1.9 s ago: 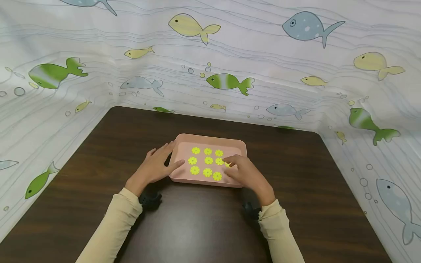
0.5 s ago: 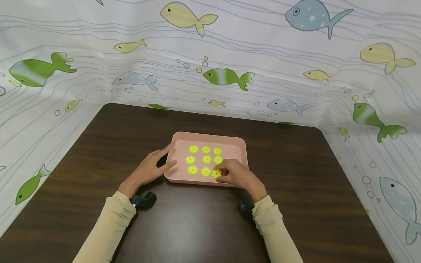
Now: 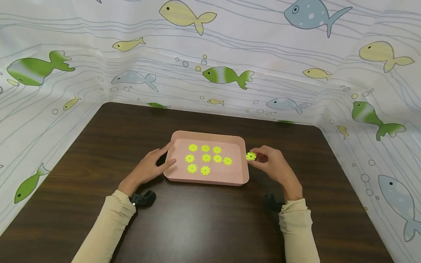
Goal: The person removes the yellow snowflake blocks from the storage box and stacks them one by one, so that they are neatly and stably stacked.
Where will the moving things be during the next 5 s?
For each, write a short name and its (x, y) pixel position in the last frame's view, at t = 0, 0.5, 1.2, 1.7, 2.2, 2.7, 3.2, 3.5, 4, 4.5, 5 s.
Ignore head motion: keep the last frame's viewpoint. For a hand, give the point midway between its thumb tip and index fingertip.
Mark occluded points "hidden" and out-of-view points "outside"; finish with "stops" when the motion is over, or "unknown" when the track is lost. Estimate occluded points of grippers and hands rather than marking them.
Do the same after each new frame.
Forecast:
yellow snowflake block: (251, 156) (270, 163) (269, 165) (270, 166) (270, 166) (270, 166) (270, 166) (270, 166) (270, 166) hidden hidden
yellow snowflake block: (218, 159) (218, 159) (218, 159) (218, 159) (218, 159) (218, 159) (217, 159) (219, 156) (270, 152) (270, 163) (269, 164)
right hand: (247, 159) (267, 164) (265, 164) (227, 153) (214, 163) (214, 162) (212, 161) (214, 160) (267, 155) (269, 165) (268, 166)

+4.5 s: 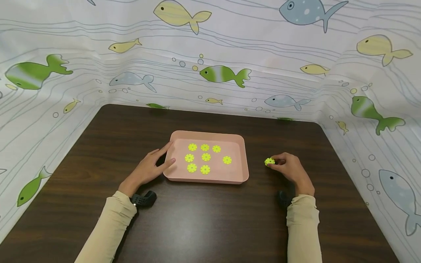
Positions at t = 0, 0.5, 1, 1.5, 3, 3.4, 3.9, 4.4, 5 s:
yellow snowflake block: (206, 157) (206, 157) (206, 157) (206, 157) (207, 154) (257, 144) (270, 160) stops
right hand: (269, 163) (267, 164) (268, 163) (235, 150) (203, 158) (252, 146) (269, 162) stops

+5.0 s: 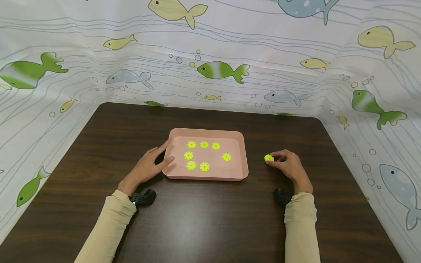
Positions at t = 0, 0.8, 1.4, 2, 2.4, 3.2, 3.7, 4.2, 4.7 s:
yellow snowflake block: (205, 167) (205, 167) (205, 167) (204, 165) (206, 163) (272, 155) (269, 156) stops
right hand: (268, 160) (219, 151) (198, 169) (199, 169) (201, 166) (269, 156) (268, 158) (267, 159) (267, 154)

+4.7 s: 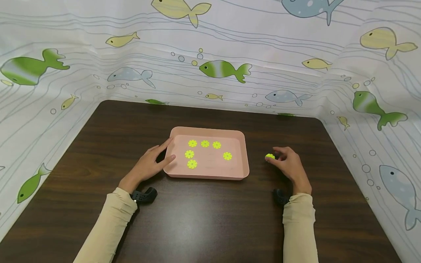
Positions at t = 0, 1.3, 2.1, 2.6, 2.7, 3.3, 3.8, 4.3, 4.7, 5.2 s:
yellow snowflake block: (192, 164) (191, 164) (192, 164) (242, 143) (257, 146) (272, 154) stops
right hand: (268, 154) (187, 167) (188, 168) (237, 147) (253, 148) (271, 156) (269, 157) stops

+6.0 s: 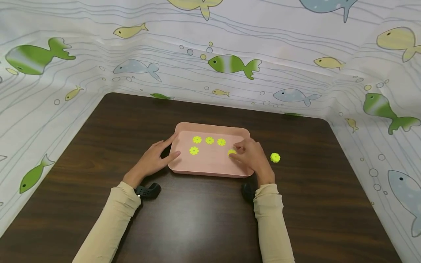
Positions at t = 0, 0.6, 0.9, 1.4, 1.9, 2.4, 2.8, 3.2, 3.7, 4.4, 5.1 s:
yellow snowflake block: (232, 153) (232, 153) (232, 152) (238, 148) (279, 153) (277, 154) stops
right hand: (227, 152) (227, 155) (227, 154) (235, 150) (277, 154) (275, 155) (275, 155) (275, 156) (268, 143) (218, 144) (219, 146)

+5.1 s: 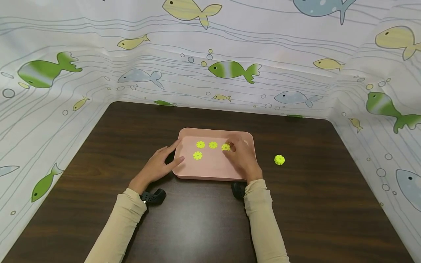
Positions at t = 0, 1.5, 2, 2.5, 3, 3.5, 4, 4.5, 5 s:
yellow snowflake block: (226, 147) (283, 156) (281, 157) stops
yellow snowflake block: (197, 156) (197, 156) (197, 156) (197, 156) (197, 156) (197, 155) (198, 156) (206, 153) (280, 149)
right hand: (221, 149) (281, 157) (278, 158) (278, 151) (213, 145) (193, 158) (193, 160) (203, 157) (277, 151)

